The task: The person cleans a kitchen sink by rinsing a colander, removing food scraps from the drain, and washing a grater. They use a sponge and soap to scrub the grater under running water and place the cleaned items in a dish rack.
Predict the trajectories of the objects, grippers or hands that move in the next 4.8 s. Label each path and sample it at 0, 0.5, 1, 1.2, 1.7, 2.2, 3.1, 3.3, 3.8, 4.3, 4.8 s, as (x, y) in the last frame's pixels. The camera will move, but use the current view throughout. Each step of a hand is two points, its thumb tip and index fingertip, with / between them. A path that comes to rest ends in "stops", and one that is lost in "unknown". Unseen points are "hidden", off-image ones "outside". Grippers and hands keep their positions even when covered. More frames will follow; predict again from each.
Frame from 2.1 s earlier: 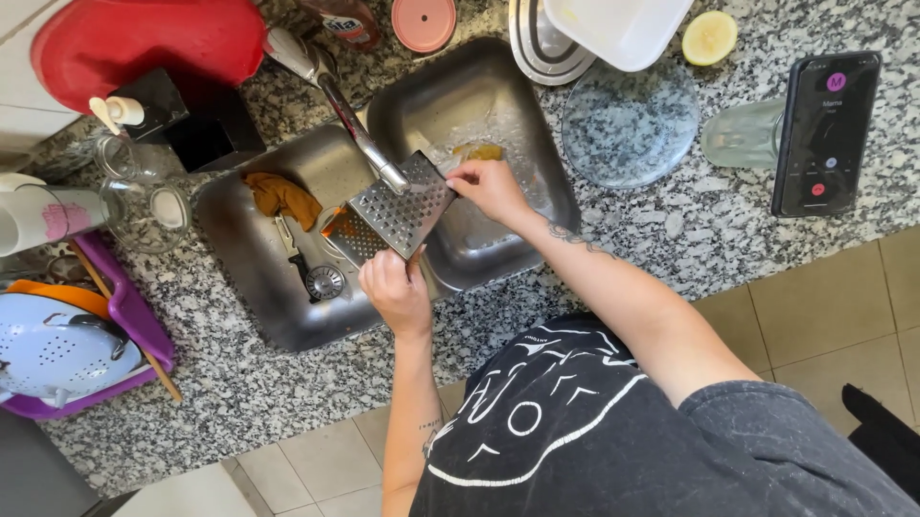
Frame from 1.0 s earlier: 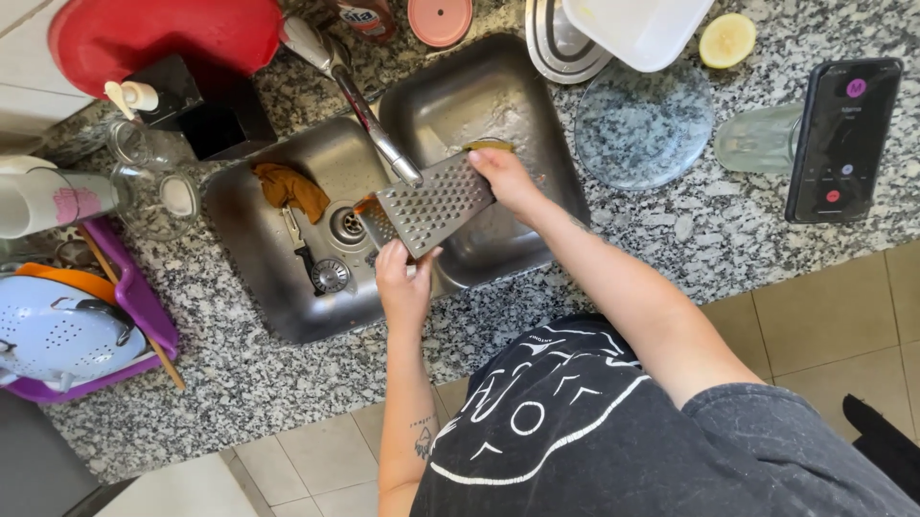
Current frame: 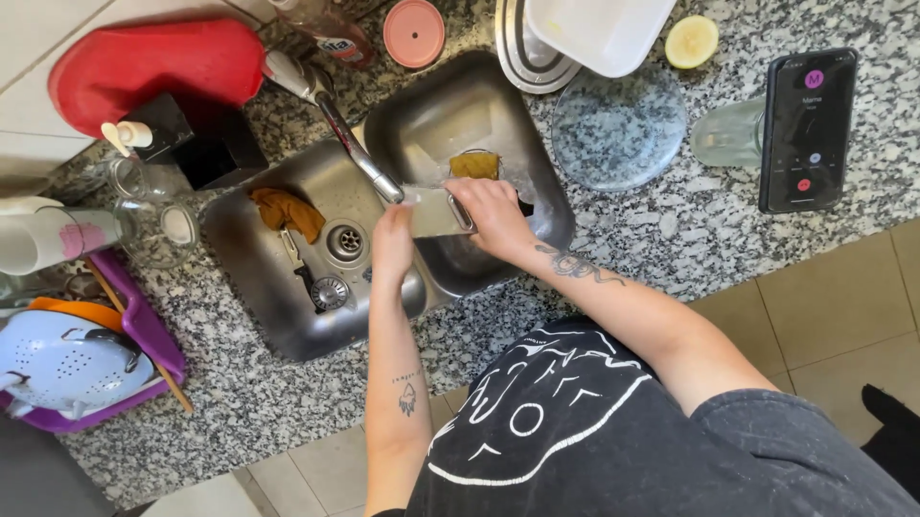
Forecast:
metal box grater: (436, 213) (451, 206) (460, 224) (460, 232) (449, 227) (451, 195) (461, 191) (466, 187) (459, 186) (439, 201) (461, 215)
left hand: (408, 204)/(418, 209) (409, 171)/(407, 172) (431, 210)/(424, 184) (423, 209)/(415, 194) (432, 210)/(414, 202) (410, 198)/(402, 191) (423, 201)/(417, 163) (428, 200)/(423, 190) (415, 196)/(415, 180) (419, 208)/(403, 180) (415, 193)/(409, 177)
right hand: (469, 232)/(447, 185) (485, 234)/(467, 179) (498, 241)/(466, 183) (499, 236)/(445, 191) (469, 268)/(447, 189) (466, 235)/(469, 161) (468, 210)/(460, 170) (472, 199)/(461, 168) (473, 207)/(459, 166) (446, 239)/(441, 151) (448, 192)/(428, 144)

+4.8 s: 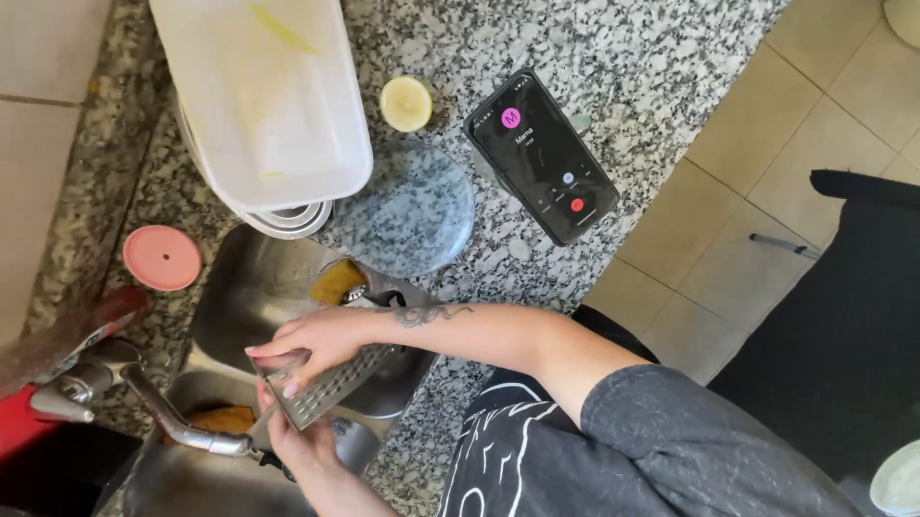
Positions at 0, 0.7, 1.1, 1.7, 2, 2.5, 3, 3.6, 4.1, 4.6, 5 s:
metal box grater: (328, 379) (310, 346) (325, 370) (309, 401) (301, 412) (298, 415) (293, 412) (301, 407) (295, 410) (300, 414) (310, 401)
yellow sponge: (338, 281) (338, 281) (338, 281) (338, 281) (338, 281) (338, 281) (324, 292) (272, 336) (299, 341) (305, 353) (295, 343)
left hand: (270, 397)/(260, 377) (256, 349)/(262, 335) (262, 336)/(276, 317) (267, 433)/(268, 403) (264, 435)/(272, 395) (261, 446)/(268, 407) (258, 456)/(267, 415) (276, 450)/(278, 412) (273, 450)/(277, 409) (286, 449)/(286, 411) (300, 441)/(300, 407)
right hand: (290, 390)/(246, 350) (305, 397)/(241, 362) (293, 401)/(245, 380) (253, 425)/(222, 397) (252, 395)/(223, 367) (249, 382)/(225, 349) (326, 291)/(332, 275) (295, 344)/(271, 350) (311, 340)/(297, 341) (306, 355)/(297, 353) (294, 349)/(288, 343)

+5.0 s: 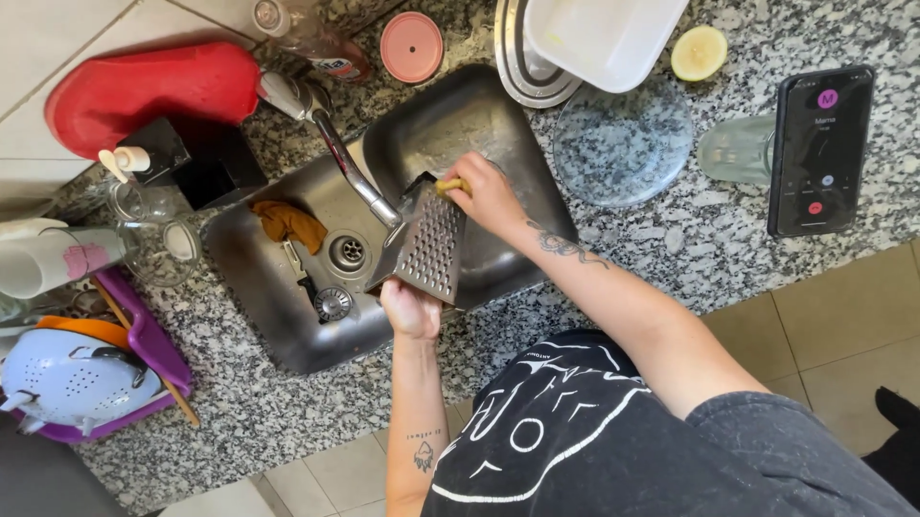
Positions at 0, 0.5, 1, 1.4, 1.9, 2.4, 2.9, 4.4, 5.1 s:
metal box grater: (424, 241) (420, 243) (419, 243) (423, 244) (422, 243) (444, 178) (409, 247) (472, 214) (456, 229)
yellow sponge: (451, 185) (449, 185) (451, 189) (452, 183) (454, 183) (517, 200) stops
left hand: (398, 264)/(411, 241) (394, 269)/(408, 246) (395, 272)/(410, 248) (407, 277)/(420, 257) (412, 272)/(413, 248) (427, 221)/(432, 206) (421, 274)/(425, 264) (421, 216)/(420, 222) (393, 221)/(394, 222)
right hand: (444, 191)/(446, 182) (444, 190)/(445, 182) (446, 192)/(446, 185) (447, 187)/(449, 179) (446, 187)/(452, 181) (429, 226)/(399, 202) (397, 187)/(394, 171) (531, 193)/(533, 204) (530, 194)/(528, 193)

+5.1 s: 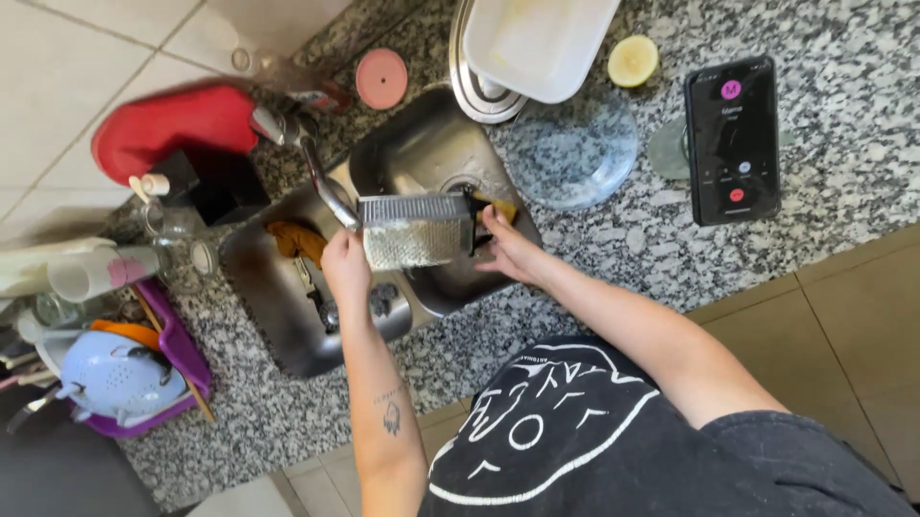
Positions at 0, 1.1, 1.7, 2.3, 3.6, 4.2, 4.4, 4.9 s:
metal box grater: (417, 231) (388, 226) (412, 227) (418, 230) (429, 205) (415, 228) (419, 240) (432, 235)
left hand: (359, 225)/(364, 227) (323, 238)/(362, 240) (400, 221)/(394, 231) (388, 245)/(391, 242) (386, 208)/(393, 186) (413, 268)/(365, 229) (438, 259)/(355, 228) (435, 245)/(372, 222)
right hand: (473, 195)/(489, 198) (345, 256)/(325, 220) (429, 241)/(425, 189) (449, 260)/(420, 196) (462, 240)/(461, 178) (461, 260)/(430, 195) (465, 269)/(417, 215) (453, 265)/(457, 198)

